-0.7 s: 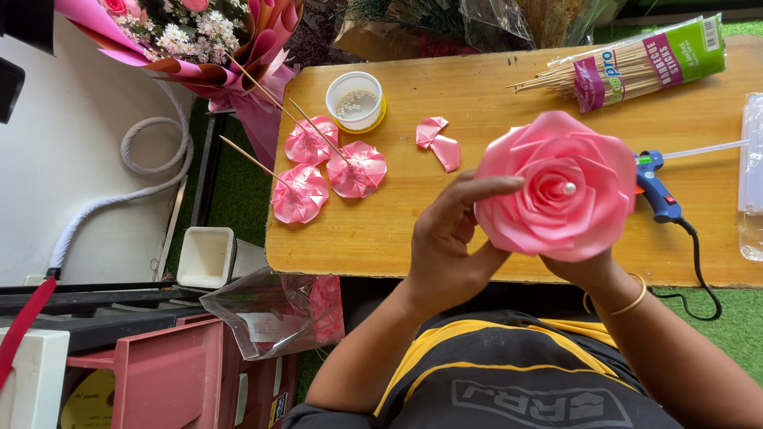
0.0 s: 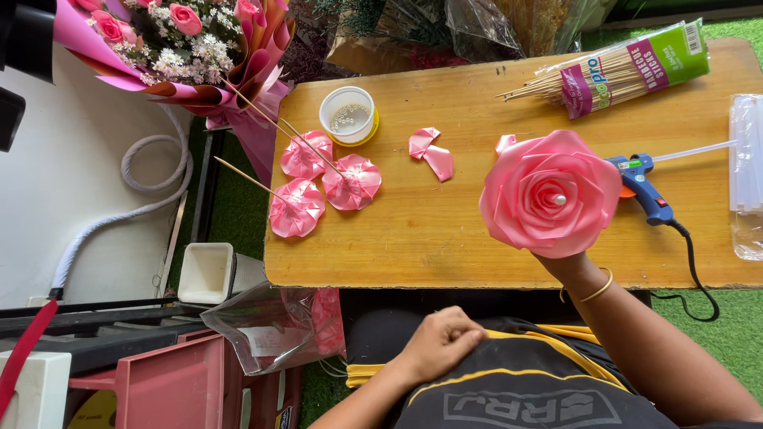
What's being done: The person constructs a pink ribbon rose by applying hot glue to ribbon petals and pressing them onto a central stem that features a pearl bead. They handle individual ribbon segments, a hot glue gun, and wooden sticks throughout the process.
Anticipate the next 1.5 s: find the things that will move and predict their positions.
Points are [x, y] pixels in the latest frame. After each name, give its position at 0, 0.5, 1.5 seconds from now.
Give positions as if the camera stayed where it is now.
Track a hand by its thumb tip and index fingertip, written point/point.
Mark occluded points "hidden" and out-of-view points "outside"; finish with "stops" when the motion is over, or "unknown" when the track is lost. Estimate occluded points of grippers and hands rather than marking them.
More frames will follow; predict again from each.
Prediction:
pink ribbon rose on a wooden stick: [551, 194] [511, 211] [482, 222]
pink ribbon petal: [422, 141] [422, 141] [411, 170]
left hand: [477, 333]/[486, 325] [427, 223]/[431, 210] [415, 184]/[387, 161]
right hand: [520, 199]/[530, 186] [532, 222]/[538, 220] [631, 199]/[645, 184]

